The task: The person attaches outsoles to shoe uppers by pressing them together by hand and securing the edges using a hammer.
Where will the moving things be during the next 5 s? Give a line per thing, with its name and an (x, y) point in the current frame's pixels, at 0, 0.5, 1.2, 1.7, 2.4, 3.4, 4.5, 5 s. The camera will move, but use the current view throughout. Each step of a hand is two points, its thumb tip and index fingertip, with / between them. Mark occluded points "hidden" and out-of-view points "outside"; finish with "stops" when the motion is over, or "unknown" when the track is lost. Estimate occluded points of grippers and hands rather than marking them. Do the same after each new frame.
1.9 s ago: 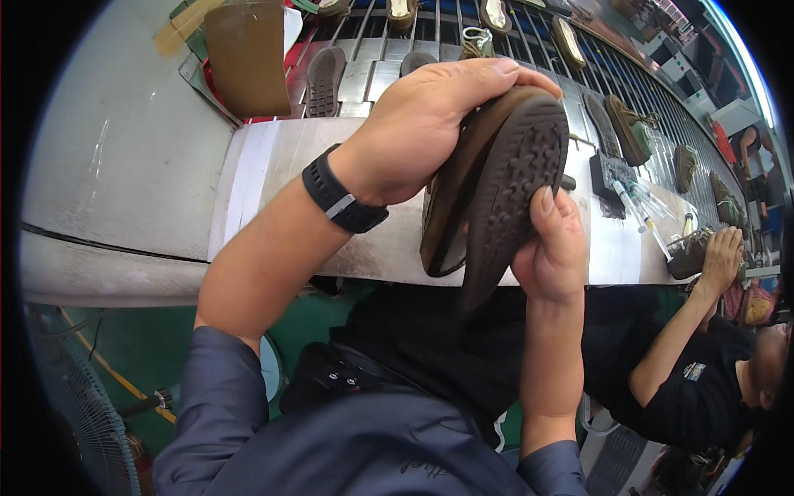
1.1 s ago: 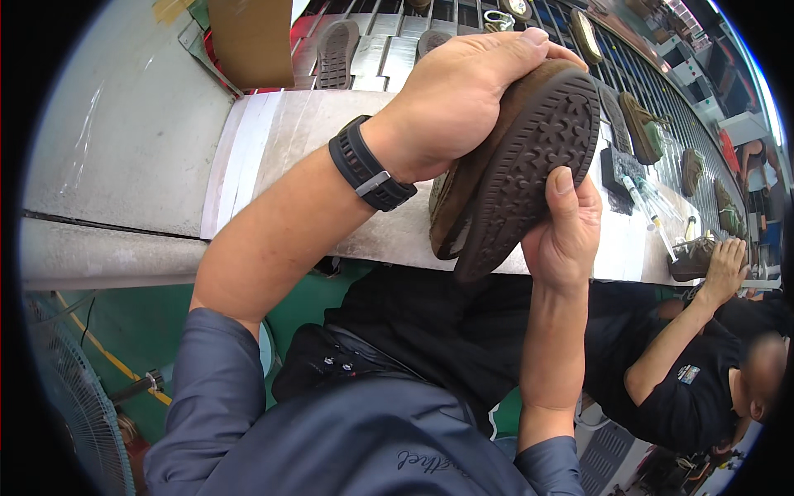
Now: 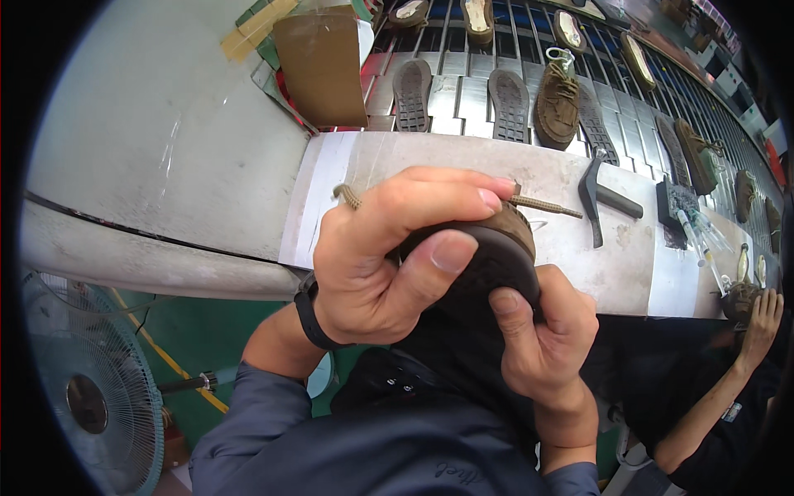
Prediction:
brown suede shoe upper: (499, 223) (445, 228) (432, 246) (474, 249) (486, 247) (523, 185) (523, 202) (523, 209)
dark rubber outsole: (484, 273) (426, 268) (404, 283) (457, 293) (482, 290) (560, 226) (560, 220) (565, 203)
left hand: (467, 275)/(485, 199) (388, 228)/(409, 195) (401, 257)/(367, 229) (400, 266)/(396, 246) (477, 244)/(452, 232) (541, 291)/(561, 127) (549, 118)/(570, 129) (549, 79)/(569, 109)
right hand: (482, 288)/(499, 287) (452, 276)/(471, 271) (420, 280)/(445, 284) (494, 292)/(509, 275) (542, 285)/(555, 262) (517, 252)/(576, 218) (535, 249)/(575, 191) (545, 223)/(586, 156)

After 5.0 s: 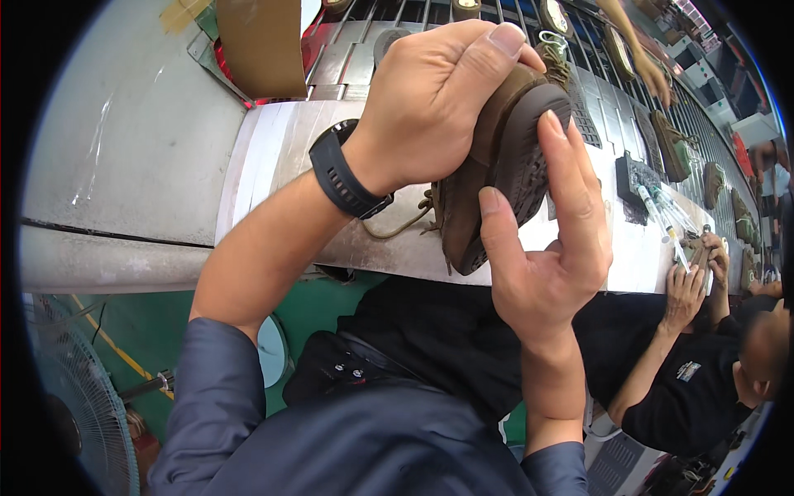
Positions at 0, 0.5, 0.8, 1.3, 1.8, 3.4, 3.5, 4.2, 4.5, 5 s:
brown suede shoe upper: (474, 174) (472, 176) (473, 180) (480, 191) (481, 174) (461, 184) stops
dark rubber outsole: (524, 167) (521, 170) (523, 164) (529, 157) (523, 151) (490, 171) (489, 171) (494, 176) (488, 172) (486, 166)
left hand: (510, 28)/(530, 67) (514, 43)/(533, 74) (533, 46)/(545, 68) (546, 43)/(550, 68) (522, 23)/(532, 62) (500, 116)/(476, 67) (499, 116)/(474, 66) (499, 112)/(469, 67) (495, 110)/(468, 74) (488, 106)/(462, 76)
right hand: (499, 190)/(549, 115) (497, 201)/(542, 123) (505, 189)/(541, 113) (515, 175)/(551, 103) (513, 175)/(534, 104) (476, 219)/(488, 165) (476, 219)/(487, 165) (464, 251)/(506, 170) (461, 252)/(492, 175) (463, 257)/(486, 174)

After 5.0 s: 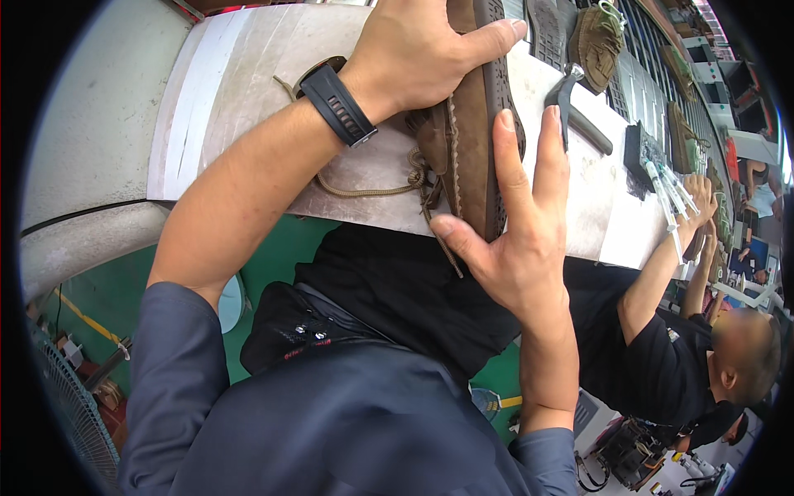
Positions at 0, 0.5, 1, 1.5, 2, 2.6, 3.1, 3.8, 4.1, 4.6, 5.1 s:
brown suede shoe upper: (465, 118) (475, 126) outside (505, 50) (578, 76) (556, 103) (404, 140) (409, 149) (416, 148) (445, 146) (450, 135)
dark rubber outsole: (501, 102) (516, 119) (569, 39) (514, 136) (559, 145) (534, 167) (382, 200) (400, 195) (412, 187) (448, 187) (468, 168)
left hand: (518, 29)/outside (541, 42)/outside (591, 63)/outside (541, 216)/outside (576, 246)/(632, 7) (536, 169)/(587, 65) (362, 215)/(337, 131) (362, 201)/(356, 146) (395, 199)/(400, 134) (401, 182)/(405, 138) (420, 175)/(427, 136)
right hand: (452, 209)/(503, 112) (484, 165)/(518, 94) (497, 111)/(601, 43) (460, 164)/(576, 116) (551, 150)/(607, 126) (509, 166)/(588, 154) (413, 200)/(425, 176) (442, 189)/(452, 154) (435, 186)/(447, 168) (472, 187)/(499, 160) (469, 167)/(492, 132)

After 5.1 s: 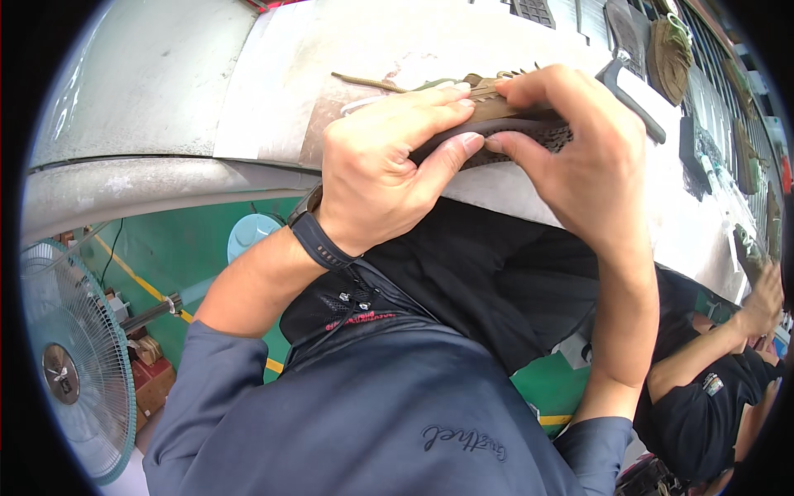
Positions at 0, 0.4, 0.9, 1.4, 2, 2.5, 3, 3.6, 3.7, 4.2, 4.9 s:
brown suede shoe upper: (490, 102) (504, 112) (523, 112) (531, 113) (530, 109) (527, 119) (520, 125) (524, 123) (528, 120) (527, 126) (527, 147)
dark rubber outsole: (509, 134) (521, 145) (534, 145) (544, 148) (546, 137) (542, 150) (534, 154) (534, 152) (542, 149) (537, 154) (465, 234)
left hand: (464, 141)/(468, 103) (507, 150)/(515, 50) (511, 168)/(529, 62) (509, 177)/(535, 69) (509, 174)/(532, 68) (512, 167)/(531, 60) (514, 164)/(533, 61) (515, 161)/(531, 60) (519, 161)/(534, 58) (527, 178)/(542, 55) (542, 233)/(561, 81)
right hand: (511, 136)/(526, 96) (614, 58)/(591, 44) (605, 34)/(568, 50) (582, 94)/(609, 90) (643, 38)/(575, 52) (576, 34)/(554, 47) (567, 43)/(563, 52) (568, 38)/(550, 54) (583, 46)/(555, 55) (570, 49)/(551, 52) (544, 54)/(549, 52)

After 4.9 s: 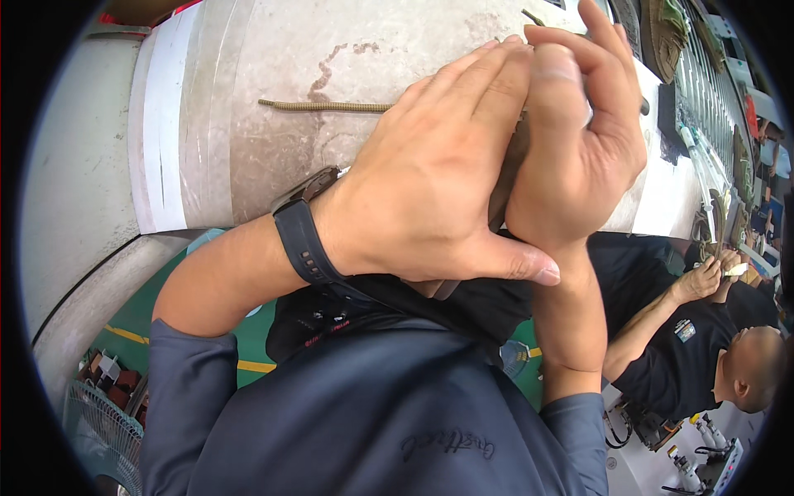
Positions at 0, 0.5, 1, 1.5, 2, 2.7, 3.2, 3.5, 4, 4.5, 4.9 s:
brown suede shoe upper: (506, 167) (507, 134) (539, 150) (551, 144) (539, 136) (513, 113) (615, 211) (612, 239) (652, 162) (600, 264) (506, 165)
dark rubber outsole: (447, 289) (524, 149) (548, 167) (551, 161) (545, 141) (526, 124) (613, 194) (611, 211) (650, 147) (606, 234) (522, 172)
cobbler's hammer: (606, 76) (585, 66) (596, 157) (595, 295) (636, 260) (660, 84) (708, 292) (695, 388) (733, 385) (695, 388) (622, 338)
left hand: (524, 251)/(542, 68) (519, 165)/(486, 58) (544, 155)/(553, 87) (547, 155)/(562, 91) (530, 165)/(557, 85) (543, 140)/(529, 8) (596, 243)/(719, 150) (588, 257)/(714, 209) (629, 201)/(733, 125) (576, 272)/(675, 240) (534, 257)/(552, 189)
right hand: (532, 46)/(533, 37) (596, 58)/(585, 22) (602, 152)/(617, 139) (582, 293)/(584, 261) (603, 235)/(599, 195) (659, 50)/(625, 39) (714, 282)/(702, 227) (690, 436)/(703, 332) (727, 418)/(759, 299) (679, 421)/(688, 335) (612, 332)/(614, 295)

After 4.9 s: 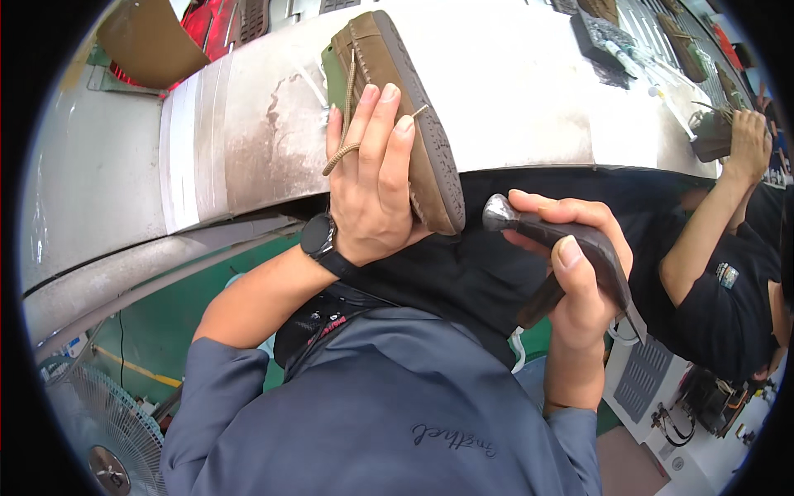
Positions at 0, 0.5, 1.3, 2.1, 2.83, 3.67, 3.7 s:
brown suede shoe upper: (391, 118) (385, 110) (396, 116) outside outside stops
dark rubber outsole: (432, 130) (432, 110) (444, 116) outside outside stops
cobbler's hammer: (583, 248) (535, 220) outside (499, 54) (492, 53) stops
dark rubber outsole: outside outside outside outside (569, 7) outside outside
left hand: (462, 197)/(409, 111) (425, 168)/(412, 123) (429, 173)/(426, 146) outside (360, 55)/(352, 7) (351, 81)/(347, 41) (350, 82)/(345, 42)
right hand: (556, 237)/(549, 200) (478, 229)/(484, 183) outside (516, 52)/(520, 33) (577, 7)/outside outside outside

